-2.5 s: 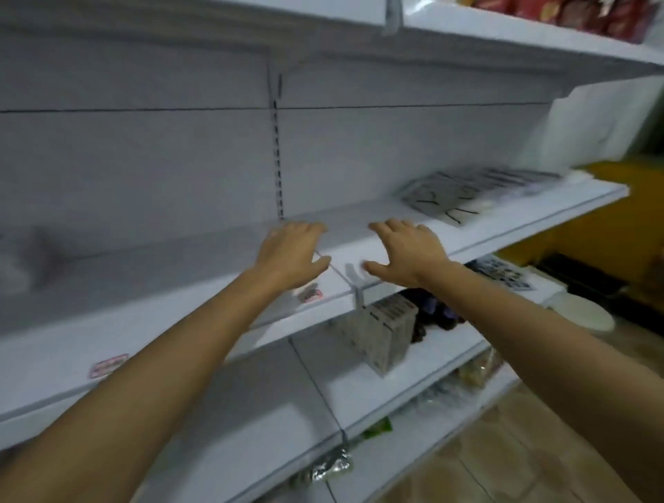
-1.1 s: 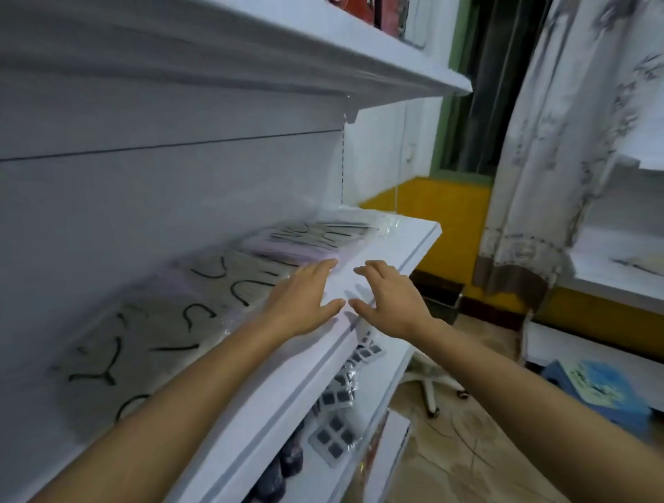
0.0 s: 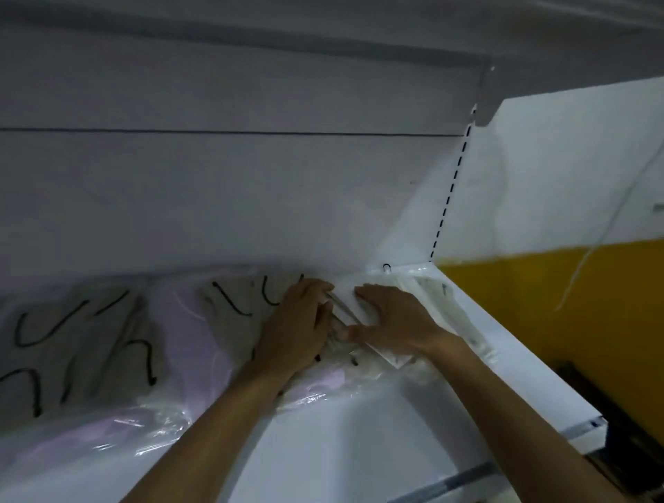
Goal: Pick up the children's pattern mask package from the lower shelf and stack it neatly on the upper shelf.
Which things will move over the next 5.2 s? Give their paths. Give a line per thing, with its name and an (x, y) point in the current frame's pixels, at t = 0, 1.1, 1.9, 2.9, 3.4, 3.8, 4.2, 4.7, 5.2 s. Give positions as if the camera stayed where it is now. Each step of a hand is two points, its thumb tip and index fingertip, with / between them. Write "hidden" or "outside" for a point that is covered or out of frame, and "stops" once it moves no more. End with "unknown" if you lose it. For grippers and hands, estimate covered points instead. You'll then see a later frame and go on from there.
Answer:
patterned children's mask packs: (371, 330) (408, 294) (347, 295) (342, 319) (371, 300) (418, 334) (363, 353) outside hidden
left hand: (322, 304)/(331, 286) (345, 308)/(344, 315) (346, 286)/(339, 283) (331, 295)/(323, 299) (384, 294)/(339, 262) (436, 339)/(405, 304) (404, 368)/(369, 340) outside unknown
right hand: (340, 328)/(354, 290) (402, 294)/(406, 289) (408, 272)/(406, 271) (414, 217)/(406, 197) (389, 278)/(404, 228) (434, 325)/(423, 289) (410, 381)/(403, 349) outside unknown

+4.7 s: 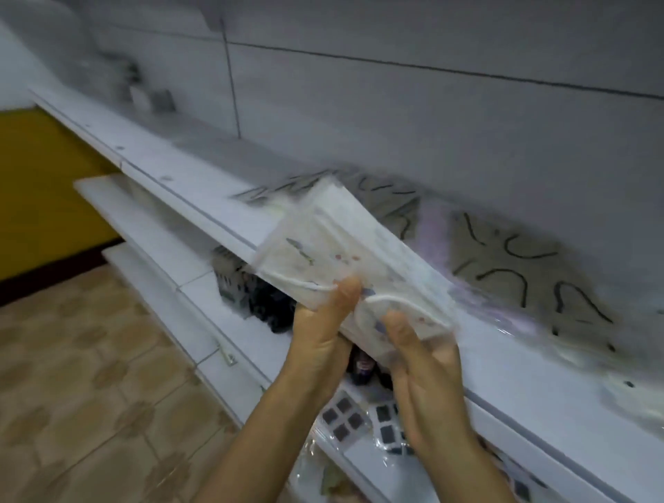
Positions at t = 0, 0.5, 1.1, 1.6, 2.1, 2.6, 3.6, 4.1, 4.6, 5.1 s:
patterned children's mask packs: (353, 272) outside outside outside outside outside (70, 73) (110, 62) (131, 75) (132, 77)
left hand: (368, 286)/(371, 277) outside outside outside outside outside (88, 87)/(85, 87) (128, 73)/(134, 68) (146, 80)/(152, 92) (139, 74)/(154, 87)
right hand: (387, 310)/(376, 283) outside outside outside outside (2, 88)/(9, 91) (97, 92)/(95, 82) (137, 70)/(147, 73) (157, 84)/(158, 92) (158, 85)/(161, 94)

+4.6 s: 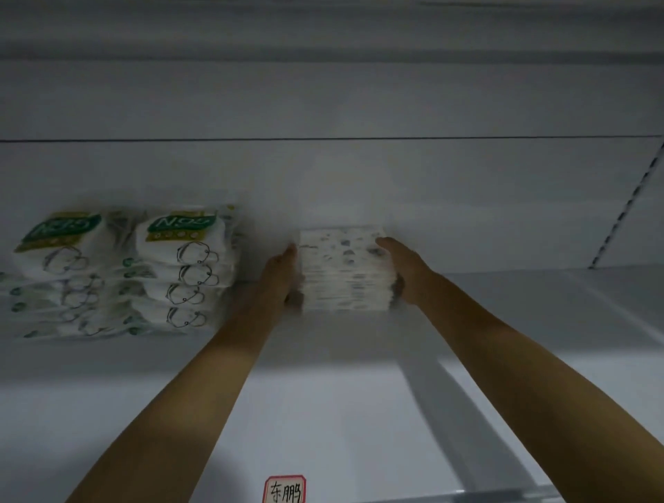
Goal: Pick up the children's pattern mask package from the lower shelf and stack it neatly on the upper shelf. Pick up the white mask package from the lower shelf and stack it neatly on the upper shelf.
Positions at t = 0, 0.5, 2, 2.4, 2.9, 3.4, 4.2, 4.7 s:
patterned children's mask packs: (342, 252) (346, 254) (359, 267) hidden hidden hidden hidden hidden
left hand: (296, 247)/(308, 264) (293, 240)/(287, 252) (523, 357)/(532, 308) outside outside outside outside outside
right hand: (372, 245)/(368, 259) (371, 245)/(367, 260) (605, 363)/(616, 323) outside outside outside outside outside

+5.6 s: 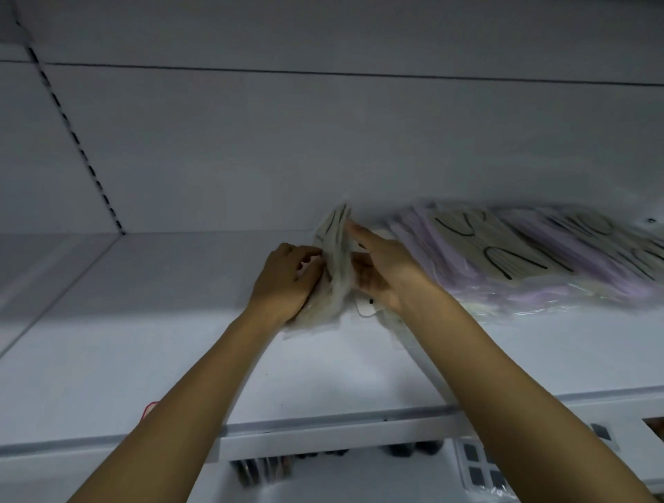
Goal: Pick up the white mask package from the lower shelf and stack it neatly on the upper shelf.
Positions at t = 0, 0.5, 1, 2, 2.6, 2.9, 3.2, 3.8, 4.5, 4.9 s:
white mask packs with black loops: (330, 270) (365, 205) (298, 213) (276, 233) (284, 279) (291, 298) (274, 271) outside outside outside
left hand: (317, 257)/(325, 261) (271, 219)/(262, 205) (310, 227)/(286, 199) (249, 242)/(235, 216) (243, 304)/(209, 244) (248, 318)/(206, 244) (219, 300)/(174, 243) outside unknown
right hand: (337, 219)/(331, 243) (366, 222)/(383, 200) (317, 240)/(363, 183) (317, 266)/(323, 240) (317, 298)/(338, 263) (314, 309)/(342, 255) (307, 289)/(331, 259) outside outside outside

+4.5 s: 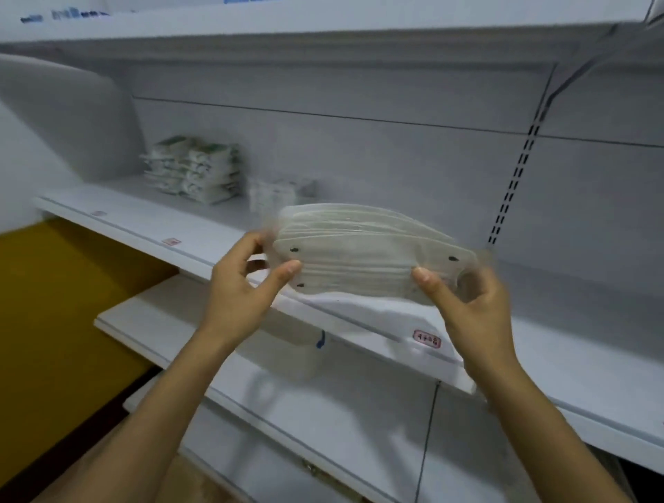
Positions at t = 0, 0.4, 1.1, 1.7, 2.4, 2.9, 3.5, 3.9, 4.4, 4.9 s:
white mask packs with black loops: (371, 254) (362, 263) (374, 237) (378, 238) (383, 237) stops
left hand: (297, 262)/(289, 237) (315, 263)/(305, 262) (342, 217)/(335, 208) (352, 235)/(346, 226) (386, 239)/(394, 210) outside outside outside outside outside
right hand: (419, 270)/(428, 251) (396, 283)/(398, 284) (391, 233)/(422, 234) (379, 240)/(413, 234) (421, 253)/(449, 241) outside outside outside outside outside

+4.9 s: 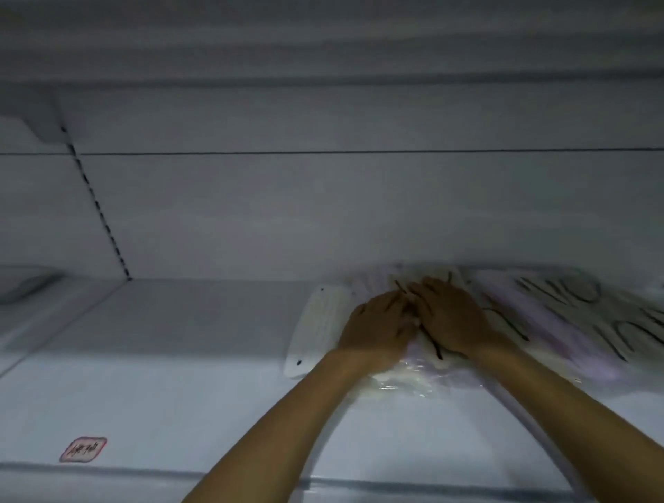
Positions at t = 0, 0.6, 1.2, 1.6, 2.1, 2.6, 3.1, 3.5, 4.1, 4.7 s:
white mask packs with black loops: (431, 311) (447, 314) (424, 324) (416, 325) (356, 293) (421, 268) (309, 274) outside outside outside
left hand: (413, 321)/(410, 305) (417, 325)/(411, 300) (406, 306)/(401, 298) (405, 306)/(402, 291) (339, 287)/(323, 265) (437, 285)/(415, 269) (388, 263)/(337, 261) (37, 355)/(62, 322) unknown
right hand: (412, 295)/(407, 300) (441, 295)/(451, 302) (420, 306)/(428, 289) (409, 314)/(408, 289) (426, 288)/(426, 272) (416, 291)/(425, 274) (372, 314)/(366, 312) (36, 427)/(127, 340) outside outside

